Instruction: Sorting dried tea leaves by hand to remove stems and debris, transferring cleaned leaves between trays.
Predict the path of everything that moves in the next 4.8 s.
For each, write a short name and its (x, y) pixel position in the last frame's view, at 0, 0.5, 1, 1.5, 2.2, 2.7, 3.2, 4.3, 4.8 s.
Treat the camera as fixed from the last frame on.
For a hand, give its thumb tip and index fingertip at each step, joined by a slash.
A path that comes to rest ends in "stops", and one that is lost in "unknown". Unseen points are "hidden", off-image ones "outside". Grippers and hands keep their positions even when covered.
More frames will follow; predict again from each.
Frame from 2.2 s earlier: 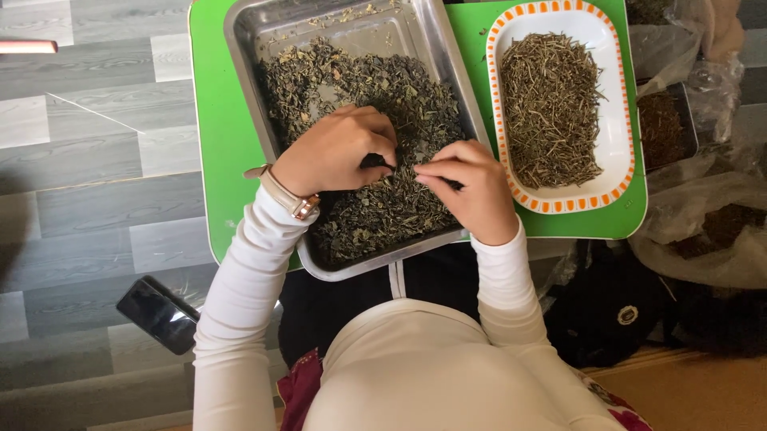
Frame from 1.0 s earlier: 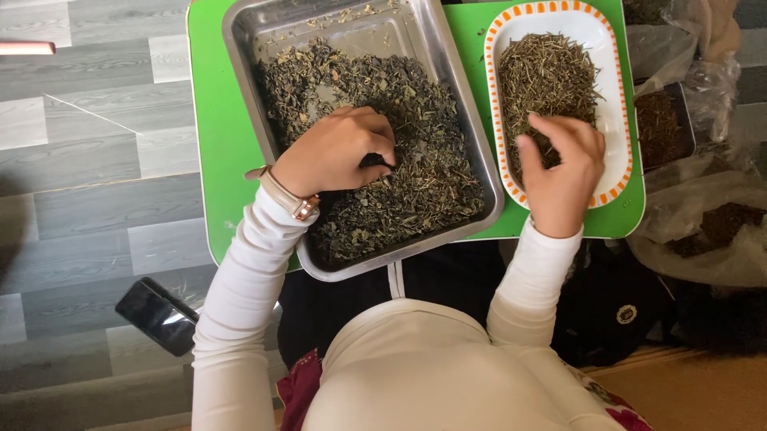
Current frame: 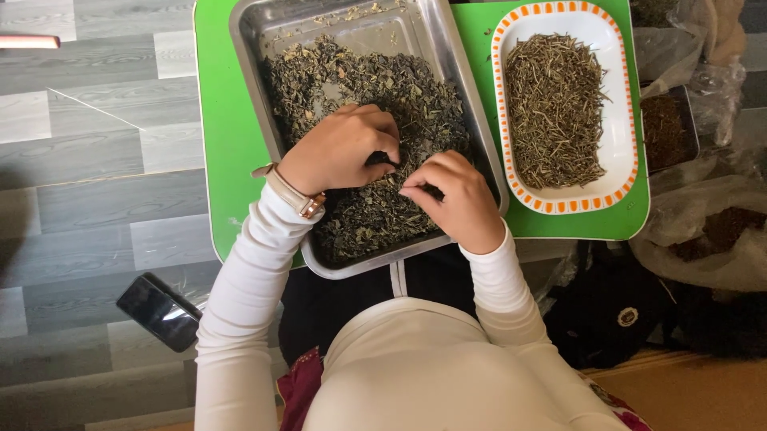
small dried tea stem: hidden (394, 181) (416, 180) hidden hidden hidden hidden hidden hidden
left hand: (392, 170)/(393, 164) (393, 170)/(394, 164) (407, 133)/(411, 135) (401, 150)/(403, 134) (389, 175)/(398, 165) (388, 166)/(396, 164) (394, 170)/(403, 178) (392, 164)/(391, 160) (385, 186)/(389, 181)
right hand: (408, 186)/(408, 185) (402, 183)/(401, 183) (420, 173)/(422, 171) (510, 136)/(519, 128) (420, 176)/(418, 173) (425, 169)/(419, 168) (419, 180)/(418, 173) (430, 159)/(416, 152) (422, 165)/(408, 162)

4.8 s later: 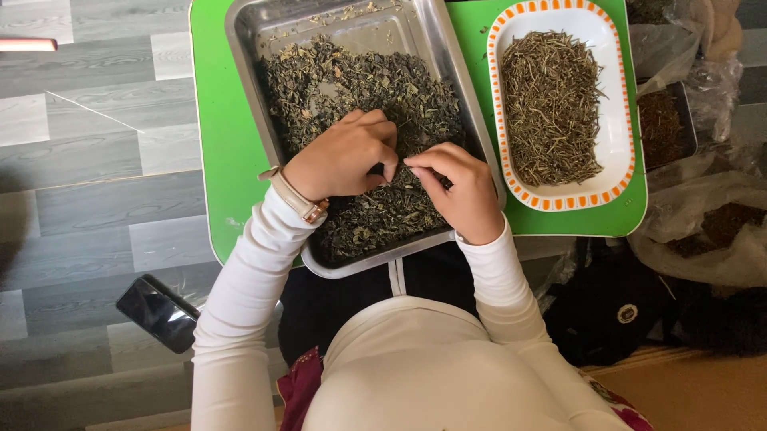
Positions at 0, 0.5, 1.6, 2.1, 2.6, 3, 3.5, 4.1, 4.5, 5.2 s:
small dried tea stem with leaf: (399, 166) (410, 166) (415, 176) hidden hidden hidden hidden hidden hidden hidden
small dried tea stem with leaf: hidden hidden hidden hidden hidden hidden hidden (409, 167) (407, 169) (411, 185)
left hand: (382, 186)/(386, 181) (408, 172)/(406, 167) (413, 176)/(429, 150) (370, 155)/(368, 144) (376, 168)/(374, 160) (379, 165)/(383, 156) (378, 156)/(376, 154) (405, 165)/(402, 164) (407, 168)/(406, 170) (409, 197)/(444, 151)
right hand: (419, 164)/(405, 161) (419, 163)/(419, 161) (418, 174)/(419, 175) (517, 137)/(516, 139) (476, 146)/(476, 133) (438, 159)/(432, 149) (404, 180)/(401, 176) (419, 167)/(418, 168) (417, 167)/(407, 169) (411, 184)/(410, 181)

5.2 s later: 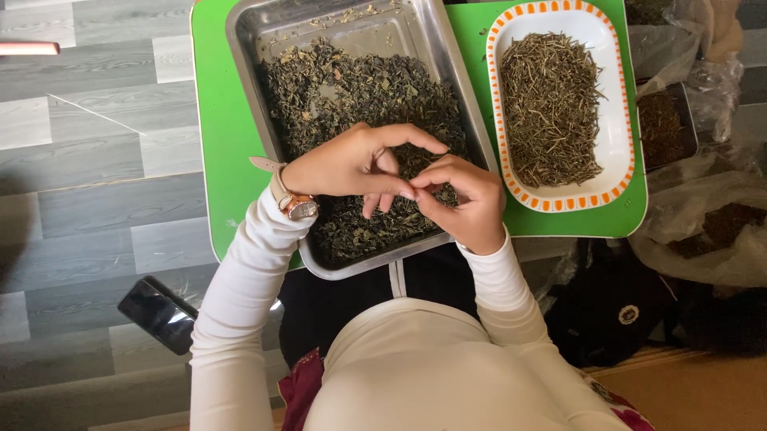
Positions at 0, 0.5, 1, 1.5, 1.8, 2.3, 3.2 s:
small dried tea stem: hidden hidden hidden hidden hidden (435, 160) (531, 142)
left hand: (410, 198)/(445, 152) (408, 209)/(446, 163) (400, 194)/(410, 160) (384, 199)/(391, 183) (386, 183)/(387, 175) (389, 173)/(385, 167) (398, 175)/(395, 170)
right hand: (412, 185)/(411, 183) (410, 189)/(407, 190) (560, 139)/(560, 136) (473, 154)/(470, 149) (435, 169)/(438, 159) (441, 160)/(441, 156) (537, 134)/(541, 129)

